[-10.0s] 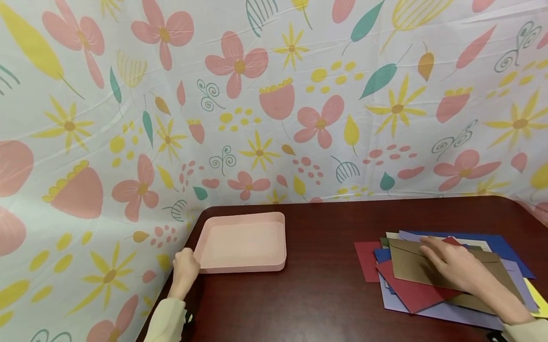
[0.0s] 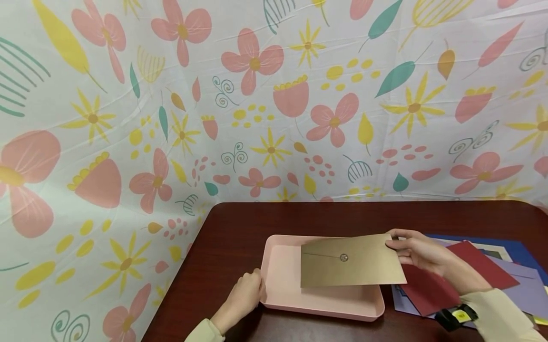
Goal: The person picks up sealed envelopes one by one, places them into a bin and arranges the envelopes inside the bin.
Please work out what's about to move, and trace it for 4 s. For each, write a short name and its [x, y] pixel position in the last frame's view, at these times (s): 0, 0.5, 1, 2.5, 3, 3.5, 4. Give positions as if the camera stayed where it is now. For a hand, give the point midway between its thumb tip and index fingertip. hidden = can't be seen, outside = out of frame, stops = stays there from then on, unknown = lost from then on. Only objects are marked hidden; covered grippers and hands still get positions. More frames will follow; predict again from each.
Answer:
gold envelope: hidden [344, 262] [336, 263] [318, 270] [319, 271] [314, 273] [314, 273]

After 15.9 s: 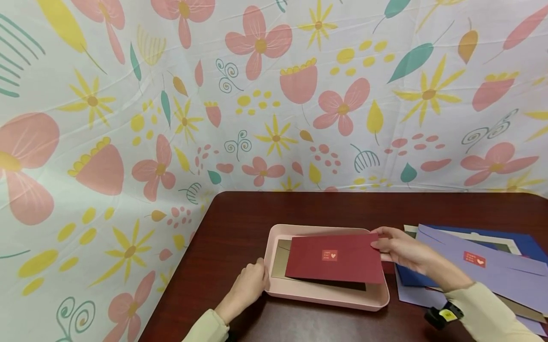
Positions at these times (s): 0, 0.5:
red envelope with heart sticker: [335, 257] [322, 258]

